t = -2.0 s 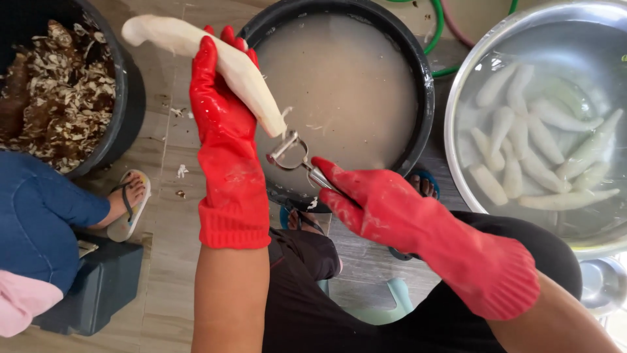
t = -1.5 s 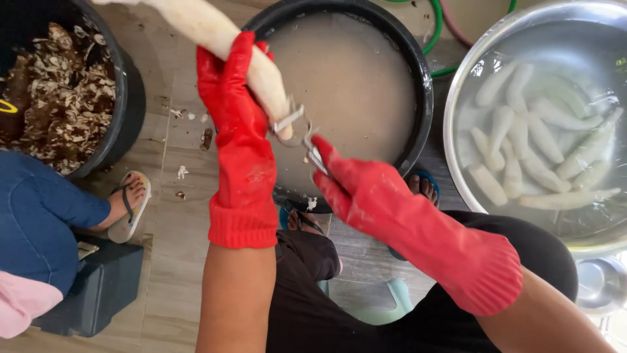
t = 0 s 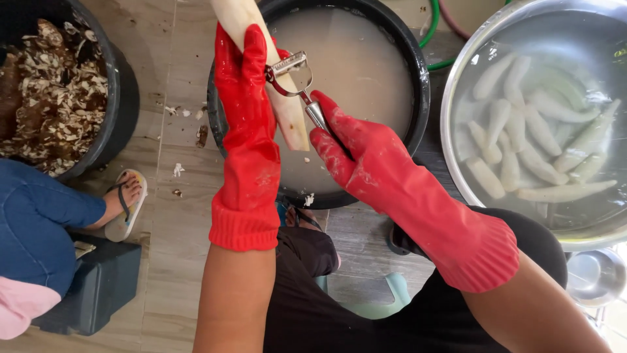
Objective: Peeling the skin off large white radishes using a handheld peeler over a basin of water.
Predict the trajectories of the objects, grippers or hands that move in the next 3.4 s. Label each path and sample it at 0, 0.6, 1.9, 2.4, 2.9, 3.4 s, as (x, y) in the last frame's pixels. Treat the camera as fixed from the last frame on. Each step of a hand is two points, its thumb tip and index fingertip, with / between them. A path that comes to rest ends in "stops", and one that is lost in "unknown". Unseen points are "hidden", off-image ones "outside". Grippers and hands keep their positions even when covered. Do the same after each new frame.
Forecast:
metal Y-shaped peeler: (302, 94) (300, 131) (303, 169) (301, 166) (317, 147) (381, 38)
long slender crooked white radish: (261, 57) (235, 56) (162, 78) (187, 84) (180, 65) (348, 80)
left hand: (252, 35)/(236, 12) (242, 34)/(204, 12) (160, 69)/(172, 67) (177, 65)/(180, 72) (180, 48)/(184, 50) (337, 68)/(345, 51)
right hand: (322, 138)/(319, 97) (325, 168)/(317, 127) (350, 172)/(331, 183) (313, 183)/(314, 141) (335, 135)/(333, 144) (386, 91)/(387, 51)

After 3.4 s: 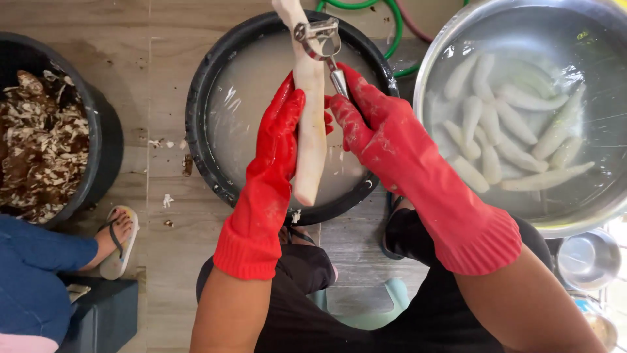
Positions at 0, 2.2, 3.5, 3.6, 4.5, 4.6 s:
metal Y-shaped peeler: (329, 59) (335, 137) (339, 65) (318, 114) (328, 78) (323, 97)
long slender crooked white radish: (310, 98) (288, 150) (299, 73) (289, 68) (296, 66) (288, 64)
left hand: (295, 90)/(304, 71) (303, 165)/(285, 154) (294, 146)/(287, 111) (283, 142)/(277, 110) (276, 136)/(271, 115) (272, 136)/(271, 119)
right hand: (340, 108)/(339, 69) (366, 195)/(351, 163) (356, 103)/(357, 83) (342, 134)/(341, 112) (341, 117)/(339, 87) (341, 128)/(336, 100)

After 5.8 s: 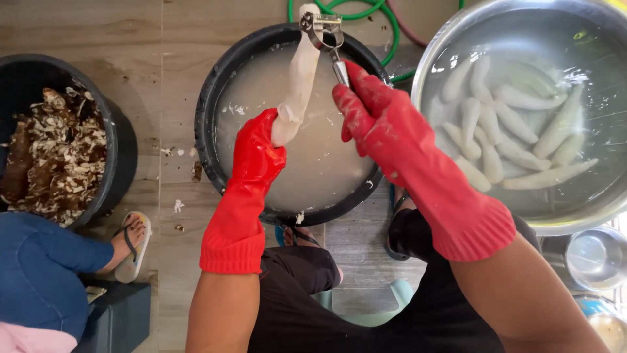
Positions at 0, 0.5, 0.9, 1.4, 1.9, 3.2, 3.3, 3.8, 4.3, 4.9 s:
metal Y-shaped peeler: (332, 51) (290, 138) (324, 80) (319, 88) (303, 118) (333, 105) (334, 107) (337, 127) (365, 70) (326, 80)
long slender crooked white radish: (301, 80) (260, 68) (294, 78) (288, 80) (270, 74) (296, 119) (294, 133) (294, 121) (295, 100) (297, 90)
left hand: (278, 140)/(277, 120) (281, 131)/(274, 114) (279, 147)/(279, 121) (286, 156)/(292, 128) (296, 156)/(285, 119) (300, 126)/(289, 132) (307, 142)/(290, 142) (319, 192)/(312, 186) (324, 139)/(313, 132) (316, 156)/(301, 115)
right hand: (338, 97)/(344, 80) (322, 143)/(313, 133) (328, 118)/(331, 95) (326, 124)/(332, 99) (318, 145)/(319, 123) (338, 145)/(338, 120) (350, 145)/(350, 122) (364, 162)/(360, 118) (378, 100)/(373, 82) (336, 120)/(335, 101)

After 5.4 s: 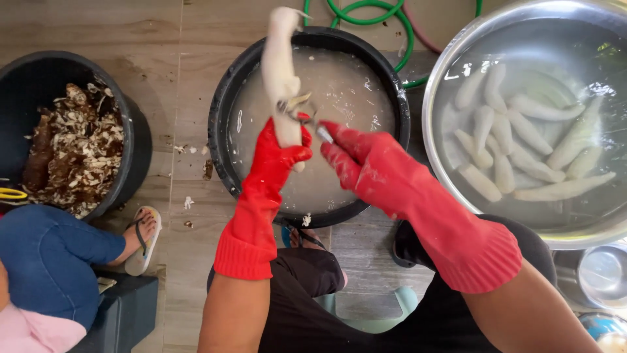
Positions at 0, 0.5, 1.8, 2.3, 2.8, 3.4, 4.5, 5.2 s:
metal Y-shaped peeler: (313, 122) (332, 86) (329, 99) (337, 98) (307, 137) (321, 122) (353, 110) (349, 118)
long slender crooked white radish: (282, 92) (291, 89) (284, 98) (274, 96) (316, 145) (429, 154) hidden (477, 159)
left hand: (312, 158)/(305, 119) (314, 161)/(302, 107) (303, 160)/(298, 112) (275, 113)/(284, 101) (331, 126)/(332, 127) (421, 174)/(417, 149) (329, 161)/(321, 156) (360, 189)/(350, 185)
right hand: (325, 147)/(326, 128) (338, 127)/(339, 105) (340, 128)/(341, 112) (343, 142)/(345, 120) (328, 168)/(323, 148) (413, 149)/(349, 144) (368, 146)/(367, 103) (369, 151)/(365, 110)

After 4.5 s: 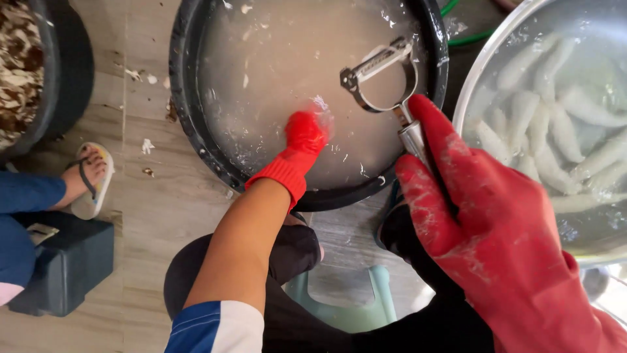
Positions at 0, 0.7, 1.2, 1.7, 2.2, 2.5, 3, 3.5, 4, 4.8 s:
metal Y-shaped peeler: (399, 108) (388, 118) (453, 92) (500, 84) (536, 29) (455, 75) (374, 93) (380, 57) (401, 42) (338, 121)
thick white radish with hooked tip: hidden hidden (342, 131) (374, 120) (329, 56) (305, 106) (305, 95) (312, 83) (313, 79) (297, 55)
left hand: (327, 121)/(318, 113) (355, 155)/(343, 148) (343, 140)/(343, 124) (353, 198)/(353, 149) (338, 174)/(339, 106) (344, 163)/(330, 96) (294, 115)/(303, 80) (270, 82)/(289, 56) (294, 95)/(294, 44) (278, 64)/(266, 19)
right hand: (409, 173)/(423, 101) (407, 179)/(416, 109) (456, 156)/(467, 97) (493, 151)/(483, 87) (507, 105)/(514, 64) (456, 139)/(460, 95) (374, 168)/(380, 115) (376, 136)/(384, 85) (398, 120)/(406, 73) (344, 169)/(352, 130)

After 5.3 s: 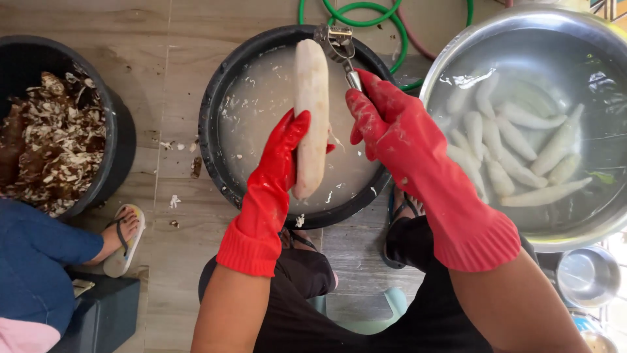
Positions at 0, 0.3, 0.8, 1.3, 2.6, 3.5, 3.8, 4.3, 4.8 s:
metal Y-shaped peeler: (346, 62) (357, 63) (313, 143) (343, 67) (326, 92) (306, 137) (304, 168) (297, 131) (301, 107)
thick white radish with hooked tip: (312, 118) (319, 112) (275, 96) (316, 109) (286, 102) (294, 140) (254, 126) (247, 132) (252, 119)
left hand: (308, 116)/(313, 105) (314, 120)/(319, 100) (262, 94)/(268, 81) (304, 111)/(294, 85) (270, 100)/(264, 79) (260, 94)/(275, 90) (198, 91)/(223, 86) (171, 105)/(217, 93) (210, 91)/(239, 83)
right hand: (352, 97)/(359, 81) (364, 95)/(370, 79) (330, 161)/(330, 139) (347, 108)/(352, 87) (332, 128)/(334, 104) (322, 173)/(321, 135) (327, 174)/(321, 161) (286, 180)/(304, 132) (315, 146)/(309, 116)

